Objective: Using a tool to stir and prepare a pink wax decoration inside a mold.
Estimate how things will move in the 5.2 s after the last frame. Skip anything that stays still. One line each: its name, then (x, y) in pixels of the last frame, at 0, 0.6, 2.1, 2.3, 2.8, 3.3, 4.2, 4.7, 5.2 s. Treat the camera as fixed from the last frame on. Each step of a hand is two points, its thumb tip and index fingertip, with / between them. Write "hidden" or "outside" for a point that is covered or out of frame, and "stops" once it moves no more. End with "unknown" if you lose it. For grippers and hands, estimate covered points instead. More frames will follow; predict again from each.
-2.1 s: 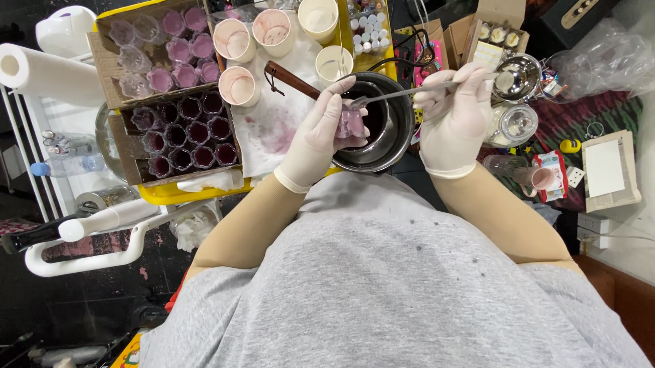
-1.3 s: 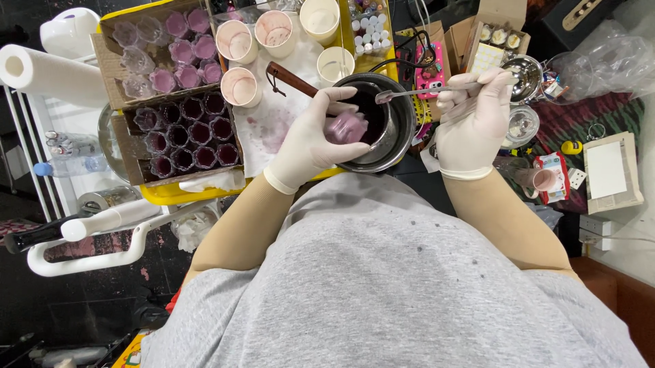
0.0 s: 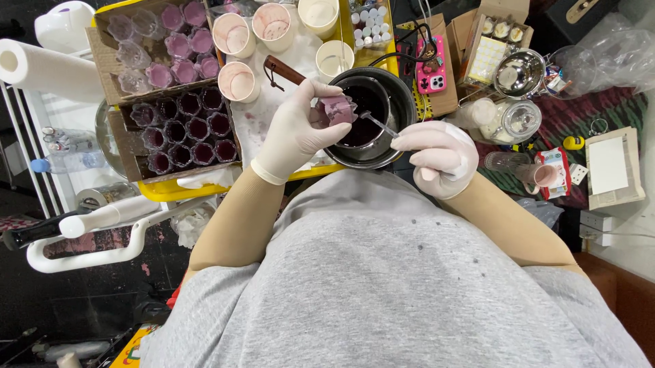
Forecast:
clear flower-shaped mold with pink wax: (336, 110) (333, 114) (326, 106) (324, 101) (322, 106) (324, 105) (323, 104) (328, 103) (331, 104)
long thin metal spoon: (404, 141) (398, 136) (389, 137) (400, 121) (396, 127) (368, 151) stops
left hand: (348, 128)/(339, 95) (347, 130)/(337, 99) (334, 125)/(327, 87) (333, 118)/(322, 81) (339, 124)/(323, 84) (344, 121)/(326, 88) (339, 106)/(322, 96) (342, 113)/(324, 88) (344, 121)/(325, 89)
right hand: (414, 167)/(416, 157) (404, 155)/(406, 149) (390, 150)/(383, 146) (413, 118)/(405, 123) (408, 130)/(403, 133) (373, 185)/(361, 180) stops

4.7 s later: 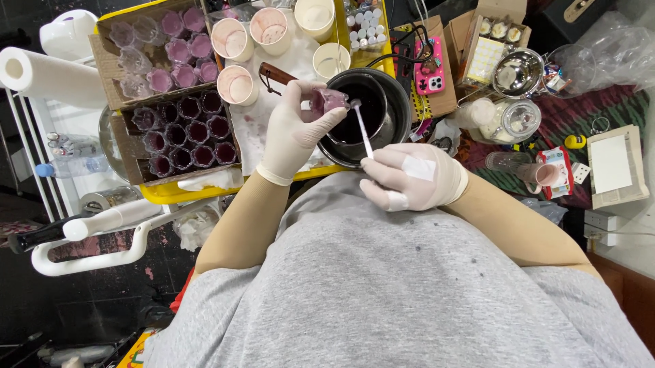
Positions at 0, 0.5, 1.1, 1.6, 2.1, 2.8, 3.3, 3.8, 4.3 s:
clear flower-shaped mold with pink wax: (327, 103) (330, 104) (327, 100) (324, 103) (314, 103) (316, 107) (320, 102) stops
long thin metal spoon: (369, 153) (367, 151) (366, 153) (397, 116) (387, 96) (364, 129) (349, 150) stops
left hand: (342, 113)/(323, 89) (343, 121)/(325, 90) (332, 107)/(323, 87) (316, 96)/(329, 88) (309, 100)/(317, 83) (314, 105)/(325, 79) (316, 92)/(322, 69) (319, 96)/(323, 71) (322, 96)/(325, 70)
right hand: (376, 188)/(363, 183) (375, 189)/(361, 184) (373, 192)/(362, 185) (407, 116)/(399, 117) (395, 88)/(387, 77) (367, 144)/(355, 138) (354, 184)/(331, 172) (356, 187)/(335, 176) (354, 191)/(337, 181)

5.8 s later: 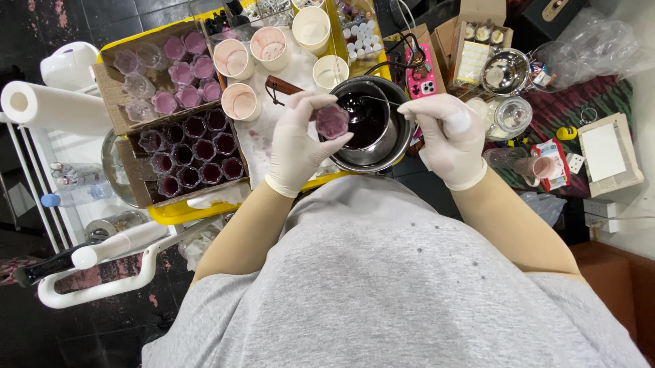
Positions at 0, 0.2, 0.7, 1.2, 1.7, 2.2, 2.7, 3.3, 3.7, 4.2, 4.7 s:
clear flower-shaped mold with pink wax: (331, 121) (329, 117) (339, 115) (345, 117) (345, 119) (351, 128) (342, 120) (333, 131) (332, 135) (325, 128) (345, 131)
long thin metal spoon: (409, 107) (412, 108) (403, 140) (379, 153) (381, 151) (398, 132) (386, 159) (374, 154) (366, 144) (367, 154) (383, 139)
left hand: (347, 137)/(332, 100) (344, 132)/(329, 98) (357, 131)/(341, 97) (364, 129)/(343, 102) (360, 131)/(340, 101) (368, 137)/(347, 108) (363, 132)/(340, 105) (349, 145)/(333, 112) (344, 149)/(334, 117) (342, 147)/(329, 112) (356, 149)/(347, 114)
right hand: (413, 107)/(407, 109) (432, 111)/(428, 106) (427, 160)/(422, 164) (381, 179)/(380, 176) (380, 172)/(381, 173) (396, 122)/(392, 126) (392, 182)/(393, 185) (378, 163)/(375, 171) (353, 149)/(359, 150) (386, 174)/(386, 172) (399, 155)/(396, 152)

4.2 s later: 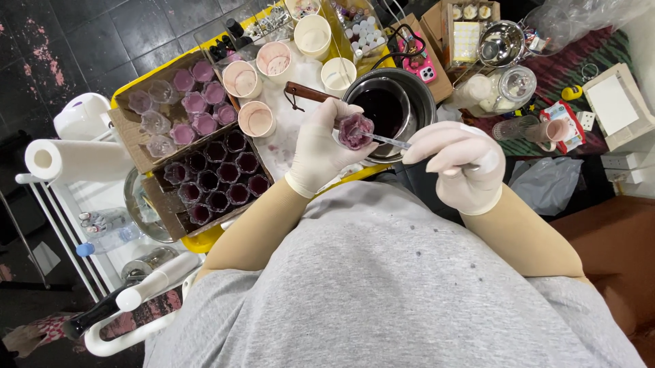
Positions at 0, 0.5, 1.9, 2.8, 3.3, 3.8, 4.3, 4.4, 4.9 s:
clear flower-shaped mold with pink wax: (355, 131) (375, 130) (386, 122) (380, 120) (365, 115) (366, 118) stops
long thin metal spoon: (414, 148) (428, 130) (444, 78) (419, 72) (431, 86) (429, 97) (428, 96) stops
left hand: (375, 146)/(357, 114) (389, 145)/(375, 112) (402, 131)/(383, 104) (398, 139)/(382, 99) (380, 133)/(359, 100) (373, 137)/(363, 101) (370, 138)/(368, 99) (369, 138)/(366, 99) (373, 142)/(370, 102)
right hand: (440, 165)/(436, 163) (450, 143)/(443, 142) (469, 46)/(457, 53) (452, 22)/(438, 33) (468, 76)/(454, 74) (466, 89)/(453, 93) (458, 81)/(451, 78) (463, 73)/(455, 64) (450, 74)/(448, 70)

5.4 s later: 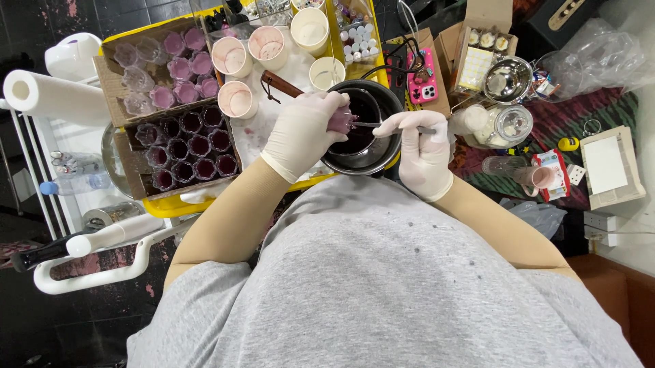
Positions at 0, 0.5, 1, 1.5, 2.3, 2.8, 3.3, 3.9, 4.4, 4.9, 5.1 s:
clear flower-shaped mold with pink wax: (340, 120) (343, 121) (328, 114) (329, 117) (313, 59) (309, 92) (311, 98) (310, 102) stops
long thin metal spoon: (391, 126) (394, 123) (394, 112) (392, 107) (392, 105) (393, 102) (391, 105) (385, 106) (385, 93) (382, 96) (383, 99)
left hand: (341, 138)/(343, 101) (339, 137)/(345, 109) (338, 132)/(337, 96) (340, 139)/(332, 100) (327, 68)/(300, 22) (324, 102)/(300, 55) (324, 106)/(311, 63) (321, 119)/(307, 64) (316, 119)/(304, 67) (317, 122)/(303, 70) (319, 125)/(304, 70)
right hand: (406, 128)/(408, 121) (413, 119)/(414, 115) (410, 104)/(404, 99) (404, 95)/(394, 86) (401, 96)/(391, 88) (402, 92)/(394, 83) (399, 98)/(391, 89) (393, 100)/(386, 92) (396, 87)/(390, 79) (393, 92)/(386, 85) (395, 94)/(387, 86)

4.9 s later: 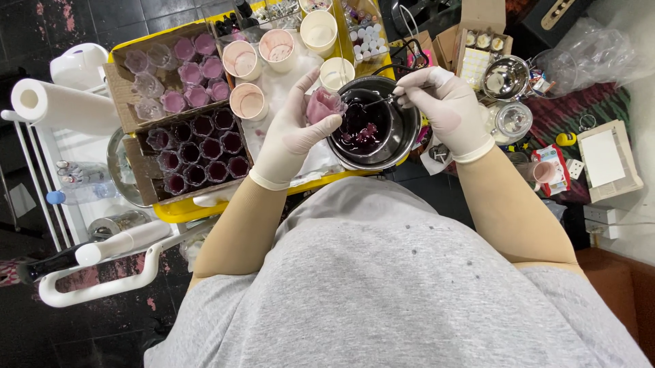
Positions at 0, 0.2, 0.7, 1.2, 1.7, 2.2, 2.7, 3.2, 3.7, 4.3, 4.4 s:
clear flower-shaped mold with pink wax: (324, 106) (326, 107) (329, 113) (332, 116) (349, 120) (354, 124) (354, 127) (350, 128) (352, 128) (361, 130) (361, 130)
long thin metal spoon: (399, 94) (401, 97) (419, 101) (423, 117) (405, 142) (395, 159) (394, 163) (399, 149) (388, 164) (419, 143) (416, 148)
left hand: (336, 122)/(319, 70) (338, 125)/(320, 71) (343, 138)/(330, 86) (339, 135)/(335, 102) (356, 137)/(357, 96) (363, 135)/(357, 107) (365, 139)/(358, 110) (358, 141)/(353, 109) (360, 141)/(355, 110) (374, 147)/(368, 116) (373, 147)/(368, 115)
right hand: (410, 90)/(403, 83) (413, 92)/(405, 84) (437, 90)/(436, 74) (459, 118)/(450, 116) (418, 152)/(405, 157) (400, 183)/(396, 180) (405, 187)/(403, 186) (418, 167)/(410, 170) (395, 189)/(392, 189) (432, 150)/(432, 158) (432, 155)/(431, 160)

